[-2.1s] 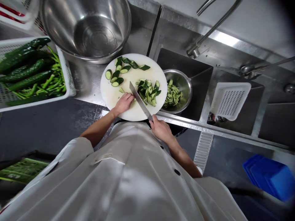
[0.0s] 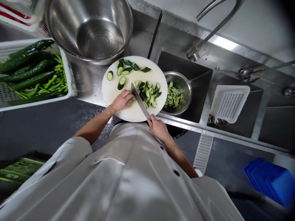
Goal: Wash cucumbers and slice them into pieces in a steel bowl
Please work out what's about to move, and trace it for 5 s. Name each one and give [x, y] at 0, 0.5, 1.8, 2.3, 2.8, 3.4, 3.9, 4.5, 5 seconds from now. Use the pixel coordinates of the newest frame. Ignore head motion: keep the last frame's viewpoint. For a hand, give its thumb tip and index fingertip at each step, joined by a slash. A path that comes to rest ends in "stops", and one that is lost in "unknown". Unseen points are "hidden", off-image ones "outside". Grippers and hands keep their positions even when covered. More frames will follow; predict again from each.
steel cleaver: [141, 102] [139, 101] [139, 103] [140, 111] [140, 104] [137, 103] [133, 100] [134, 102] [130, 99]
cucumber chunk: [122, 82] [122, 82] [122, 82] [120, 82] [129, 99] [126, 100] [123, 99] [118, 99] [117, 100]
left hand: [131, 101]/[135, 98] [130, 100]/[134, 99] [129, 99]/[132, 100] [125, 84]/[120, 80] [126, 101]/[132, 98] [126, 101]/[130, 100] stops
right hand: [149, 121]/[150, 118] [150, 122]/[151, 119] [147, 121]/[149, 118] [153, 128]/[153, 125] [148, 122]/[149, 118] [147, 121]/[148, 117] [146, 120]/[146, 118] [144, 120]/[146, 116] [141, 116]/[143, 112]

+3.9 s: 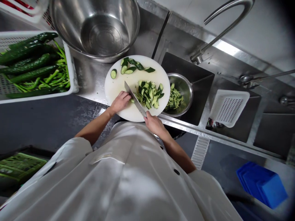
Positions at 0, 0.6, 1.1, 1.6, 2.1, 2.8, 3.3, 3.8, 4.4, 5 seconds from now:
steel cleaver: [136, 100] [137, 102] [133, 98] [135, 106] [141, 104] [139, 103] [138, 103] [141, 108] [143, 101] [144, 104]
cucumber chunk: [113, 74] [113, 74] [113, 74] [114, 76] [132, 100] [133, 101] [131, 100] hidden hidden hidden
cucumber chunk: [130, 70] [130, 70] [130, 70] [130, 70] [130, 70] [130, 70] [130, 70] [130, 70] [127, 85] [130, 87]
cucumber chunk: [132, 61] [132, 61] [132, 61] [132, 61] [132, 61] [132, 61] [132, 61] [132, 61] [123, 80] [122, 86]
cucumber chunk: [124, 69] [124, 69] [124, 69] [124, 69] [124, 69] [124, 69] [124, 69] [124, 69] [119, 76] [120, 80]
left hand: [128, 100]/[132, 100] [128, 100]/[131, 100] [128, 100]/[131, 101] [117, 81]/[119, 76] [130, 103]/[133, 101] [129, 101]/[132, 101] [129, 100]/[132, 101] [124, 80]/[123, 73] [132, 87]/[129, 80] [129, 89]/[133, 88]
right hand: [147, 121]/[148, 118] [146, 120]/[147, 117] [143, 116]/[144, 112] [146, 122]/[146, 120] [151, 124]/[152, 121] [147, 122]/[148, 119] [146, 122]/[148, 119] [151, 127]/[151, 123] [149, 119]/[150, 115] [152, 122]/[152, 119]

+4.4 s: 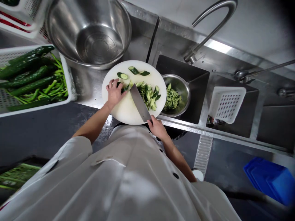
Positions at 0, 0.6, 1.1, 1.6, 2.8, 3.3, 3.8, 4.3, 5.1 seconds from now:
steel cleaver: [140, 104] [142, 106] [140, 109] [137, 107] [138, 111] [140, 118] [139, 107] [136, 107] [134, 107]
cucumber chunk: [124, 90] [126, 91] [131, 105] [131, 106] [129, 106] hidden hidden hidden hidden
cucumber chunk: [119, 85] [119, 91] [120, 95] [120, 95] [120, 95] [121, 94] [131, 105] stops
left hand: [128, 91]/[125, 84] [126, 93]/[129, 91] [129, 109]/[132, 106] [129, 109]/[133, 106] [128, 106]/[130, 107] [122, 97]/[121, 93] [127, 107]/[132, 105] stops
right hand: [148, 121]/[149, 117] [151, 124]/[151, 120] [150, 127]/[151, 124] [150, 127]/[151, 124] [148, 127]/[150, 124] [155, 132]/[155, 131] [149, 125]/[150, 122] [148, 125]/[149, 122] [146, 125]/[147, 122]

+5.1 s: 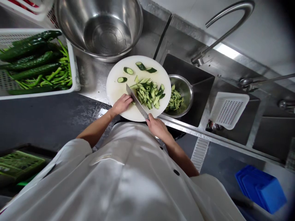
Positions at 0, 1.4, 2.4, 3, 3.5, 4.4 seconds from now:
cucumber chunk: [122, 79] [122, 83] [130, 99] [129, 99] [128, 99] hidden
cucumber chunk: [129, 71] [129, 71] [129, 71] [129, 71] [129, 71] [123, 74]
left hand: [131, 102]/[133, 102] [124, 91]/[127, 85] [127, 100]/[131, 99] [127, 99]/[129, 100] [127, 99]/[129, 100] [123, 79]/[126, 75]

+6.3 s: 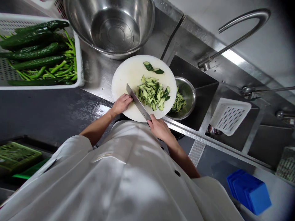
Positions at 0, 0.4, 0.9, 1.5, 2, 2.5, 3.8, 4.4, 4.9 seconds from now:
steel cleaver: [138, 103] [142, 99] [142, 104] [145, 93] [139, 102] [137, 100] [138, 102] [138, 102] [144, 104]
cucumber chunk: [148, 66] [148, 66] [149, 67] [125, 87] [133, 100] stops
left hand: [130, 101]/[133, 102] [126, 97]/[129, 97] [148, 71]/[151, 68] [127, 88]/[126, 85] [129, 103]/[133, 101] [129, 102]/[133, 100] [130, 101]/[132, 101] [129, 100]/[132, 101] [123, 81]/[126, 79]
right hand: [148, 121]/[149, 118] [153, 120]/[153, 116] [158, 116]/[157, 117] [151, 113]/[151, 110] [148, 120]/[149, 118] [148, 120]/[149, 118] [148, 120]/[149, 118] [147, 120]/[148, 118] [156, 125]/[154, 123]

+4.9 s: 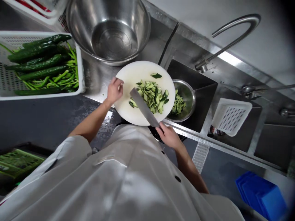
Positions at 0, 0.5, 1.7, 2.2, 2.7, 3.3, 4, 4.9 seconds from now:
steel cleaver: [144, 108] [138, 103] [143, 109] [142, 107] [138, 106] [135, 102] [133, 97] [160, 103]
dark cucumber end piece: [156, 76] [152, 65] [134, 105] [134, 105] [132, 103] [132, 104] [132, 105] hidden
pile of cucumber slices: [153, 96] [153, 96] [153, 96] [153, 96] [153, 96] [153, 96] [153, 96] [167, 91]
left hand: [123, 87]/[126, 85] [152, 69]/[154, 67] [132, 106]/[135, 105] [131, 105]/[134, 105] [130, 105]/[134, 105] [130, 106]/[134, 105] [131, 106]/[134, 106] [161, 78]/[162, 78]
right hand: [156, 128]/[155, 126] [147, 120]/[147, 118] [154, 127]/[155, 125] [151, 124]/[152, 122] [149, 125]/[150, 122] [146, 121]/[146, 119] [142, 114]/[142, 111] [167, 118]/[166, 116]

